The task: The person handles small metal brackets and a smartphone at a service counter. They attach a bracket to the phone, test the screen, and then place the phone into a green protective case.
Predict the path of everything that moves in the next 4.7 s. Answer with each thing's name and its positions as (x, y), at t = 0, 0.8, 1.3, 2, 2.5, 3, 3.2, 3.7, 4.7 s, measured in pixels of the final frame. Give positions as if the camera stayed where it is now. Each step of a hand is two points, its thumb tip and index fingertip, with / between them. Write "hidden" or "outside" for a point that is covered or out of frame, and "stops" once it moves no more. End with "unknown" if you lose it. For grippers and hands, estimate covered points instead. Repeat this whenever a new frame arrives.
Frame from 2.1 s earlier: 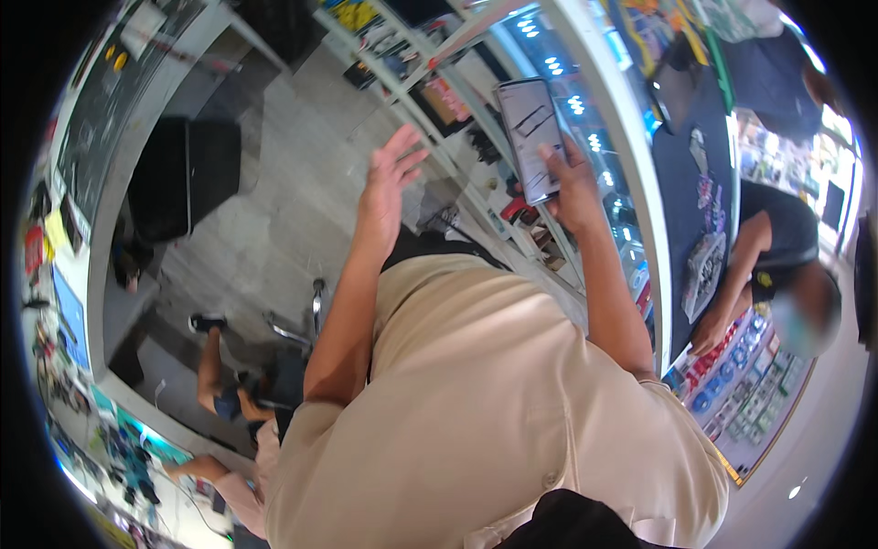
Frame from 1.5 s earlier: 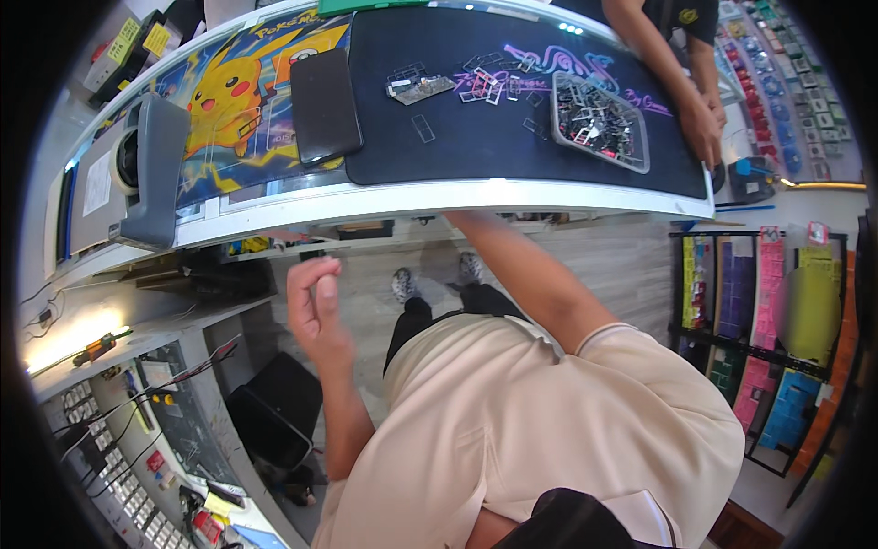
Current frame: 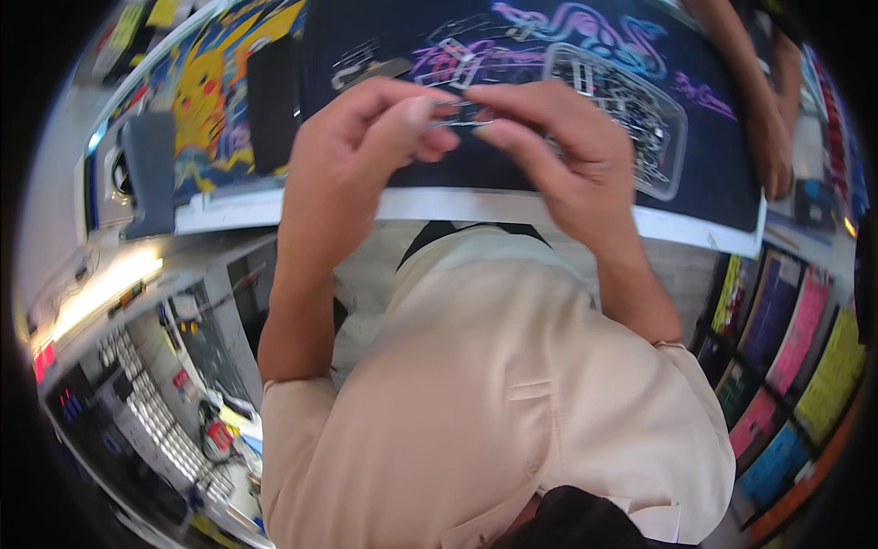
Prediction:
silver SIM tray: hidden hidden hidden (607, 72) (530, 57) (502, 70) (454, 100) (467, 106) (467, 106)
green-edged SIM tray: hidden hidden (592, 89) (477, 64) (467, 45) hidden hidden hidden hidden
left hand: (418, 106)/(442, 112) (509, 123)/(513, 97) (587, 111)/(595, 83) (470, 57)/(475, 50) (488, 67)/(481, 76) (482, 66)/(493, 72) (452, 88)/(445, 84) (564, 114)/(574, 92) (602, 138)/(593, 106)
right hand: (491, 134)/(475, 93) (598, 152)/(570, 135) (608, 113)/(596, 92) (608, 89)/(594, 92) (546, 74)/(522, 80) (507, 99)/(487, 106) (619, 100)/(610, 89) (636, 142)/(632, 103) (619, 147)/(623, 111)

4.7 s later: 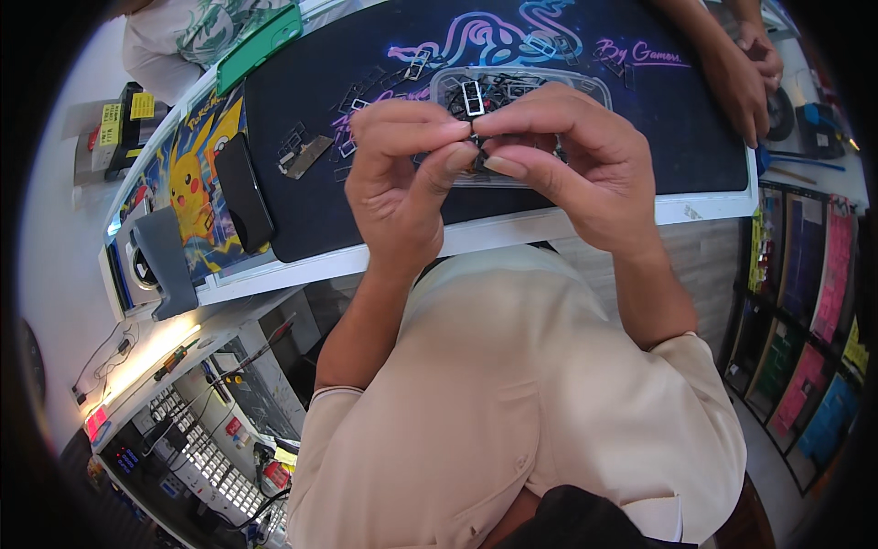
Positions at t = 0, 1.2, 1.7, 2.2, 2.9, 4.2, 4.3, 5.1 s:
black SIM tray: hidden (490, 128) (472, 129) (493, 113) (520, 94) (528, 74) (527, 72) (538, 83)
left hand: (481, 162)/(457, 137) (406, 140)/(410, 142) (407, 150)/(420, 153) (359, 161)/(335, 168) (506, 138)/(497, 132) (521, 129)/(507, 99) (515, 113)/(503, 100) (451, 86)/(454, 87)
right hand: (497, 167)/(484, 130) (492, 159)/(476, 100) (496, 144)/(473, 94) (570, 147)/(559, 119) (520, 98)/(513, 110) (530, 86)/(525, 82) (528, 86)/(522, 84) (543, 80)/(529, 82)

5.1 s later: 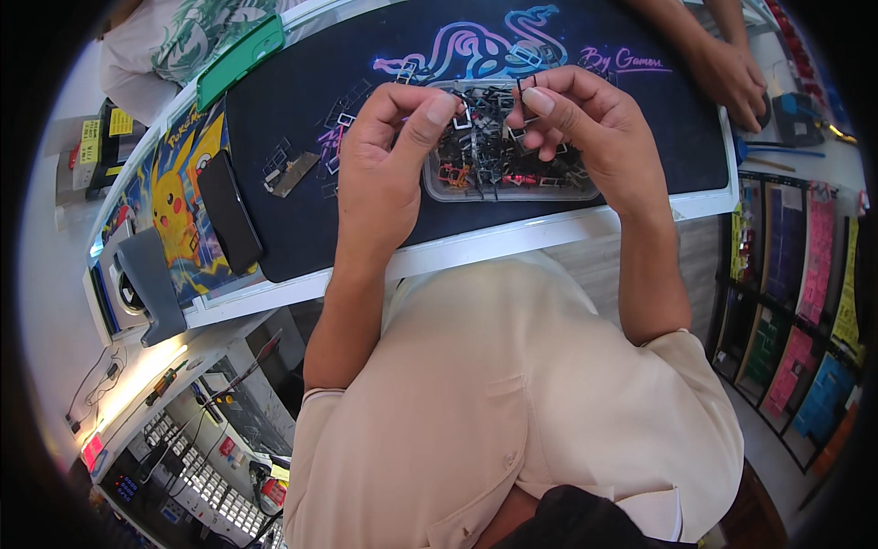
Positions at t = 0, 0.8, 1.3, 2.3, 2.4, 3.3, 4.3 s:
black SIM tray: (527, 96) (519, 93) (464, 117) (343, 187) (355, 181) (382, 176) hidden
left hand: (443, 102)/(444, 101) (392, 170)/(373, 148) (290, 171)/(315, 180) (285, 215)/(336, 247) (288, 213)/(339, 250) (308, 215)/(357, 246) (325, 203)/(309, 221)
right hand: (533, 94)/(518, 95) (554, 82)/(497, 79) (419, 103)/(387, 119) (358, 180)/(345, 185) (385, 166)/(360, 178) (405, 171)/(379, 165) (584, 139)/(584, 117)

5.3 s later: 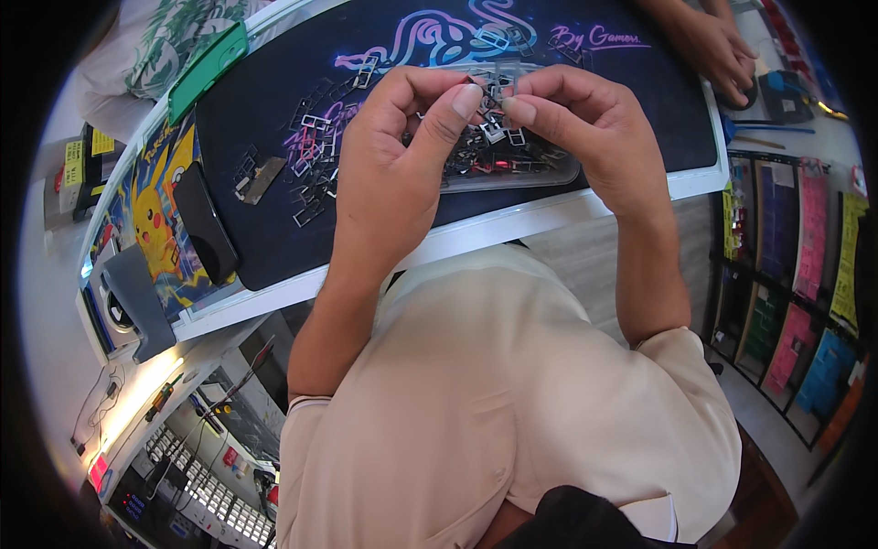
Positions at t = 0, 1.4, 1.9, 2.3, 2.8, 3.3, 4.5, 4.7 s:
dark SIM tray: hidden hidden hidden hidden (491, 112) (516, 97) (462, 147) (442, 157)
left hand: (471, 95)/(471, 89) (472, 166)/(465, 130) (431, 149)/(431, 164) (331, 188)/(310, 198) (373, 160)/(353, 160) (493, 114)/(485, 93) (437, 170)/(458, 164) (441, 172)/(434, 142)
right hand: (516, 107)/(506, 98) (513, 112)/(492, 133) (518, 118)/(468, 135) (507, 133)/(509, 82) (510, 125)/(507, 104) (523, 112)/(505, 84) (503, 130)/(476, 135) (516, 122)/(489, 122)

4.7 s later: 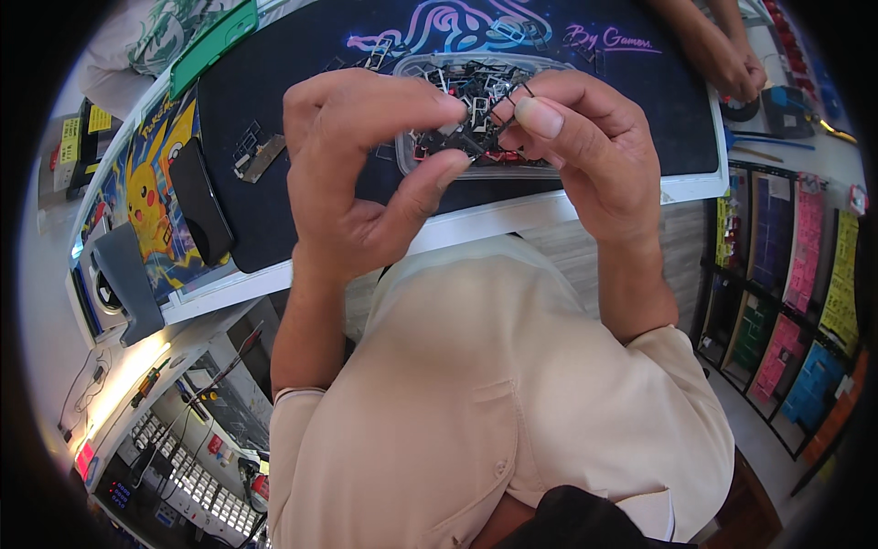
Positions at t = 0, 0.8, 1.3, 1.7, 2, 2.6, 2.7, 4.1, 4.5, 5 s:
black smartphone: (202, 202) (202, 202) (202, 202) (202, 202) (202, 202) (210, 169) (213, 167) (205, 195) (224, 189) (202, 191)
dark SIM tray: (461, 140) (460, 132) (482, 139) (206, 249) (156, 263) (184, 237) (184, 238) hidden hidden hidden
left hand: (457, 156)/(455, 125) (444, 134)/(436, 133) (464, 150)/(447, 148) (204, 257)/(210, 251) (156, 280)/(166, 271) (187, 248)/(180, 255) (189, 245)/(181, 252) (177, 246)/(176, 250) (206, 235)/(195, 232) (156, 201)/(172, 183)
right hand: (539, 111)/(510, 109) (545, 97)/(501, 121) (504, 115)/(495, 118) (358, 180)/(340, 164) (223, 242)/(215, 207) (221, 218)/(217, 123) (218, 214)/(221, 122) (204, 187)/(213, 164) (224, 178)/(228, 156) (232, 209)/(200, 164)

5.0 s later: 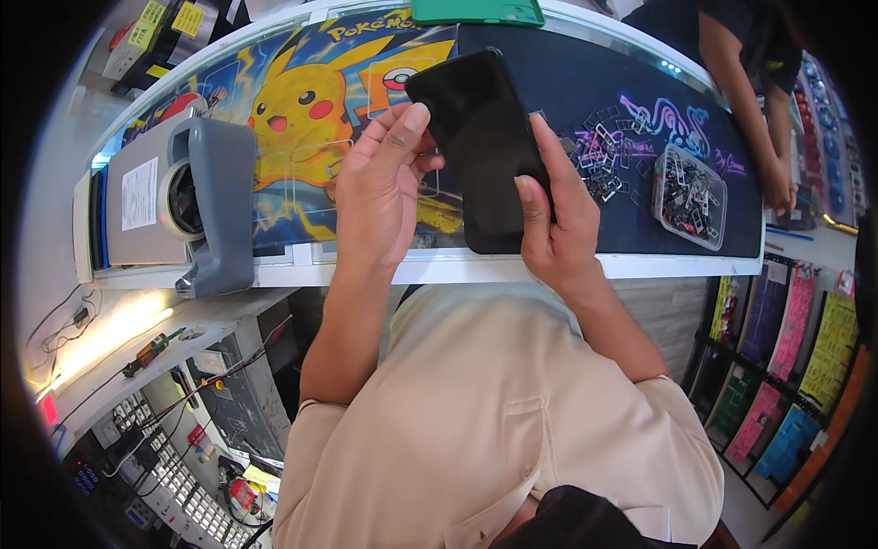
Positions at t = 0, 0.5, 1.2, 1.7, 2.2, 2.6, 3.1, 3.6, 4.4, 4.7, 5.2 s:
black smartphone: (483, 140) (501, 136) (504, 143) (505, 141) (519, 146) (507, 157) (490, 156) (493, 151) (482, 159) stops
thin black SIM tray: hidden hidden hidden hidden hidden hidden hidden hidden (343, 164) (415, 183) (471, 154)
left hand: (411, 110)/(417, 105) (440, 105)/(437, 100) (434, 108)/(449, 101) (432, 104)/(446, 99) (442, 98)/(463, 97) (441, 103)/(449, 106) (408, 106)/(418, 110) (380, 118)/(395, 115) (372, 162)/(356, 150) (404, 182)/(390, 170) (465, 177)/(443, 168)
right hand: (518, 179)/(536, 117) (532, 180)/(558, 119) (540, 184)/(559, 128) (539, 180)/(589, 109) (553, 174)/(592, 114) (524, 156)/(549, 92) (505, 146)/(521, 85) (505, 143)/(520, 103) (452, 116)/(452, 101) (467, 156)/(462, 145) (495, 155)/(484, 147)

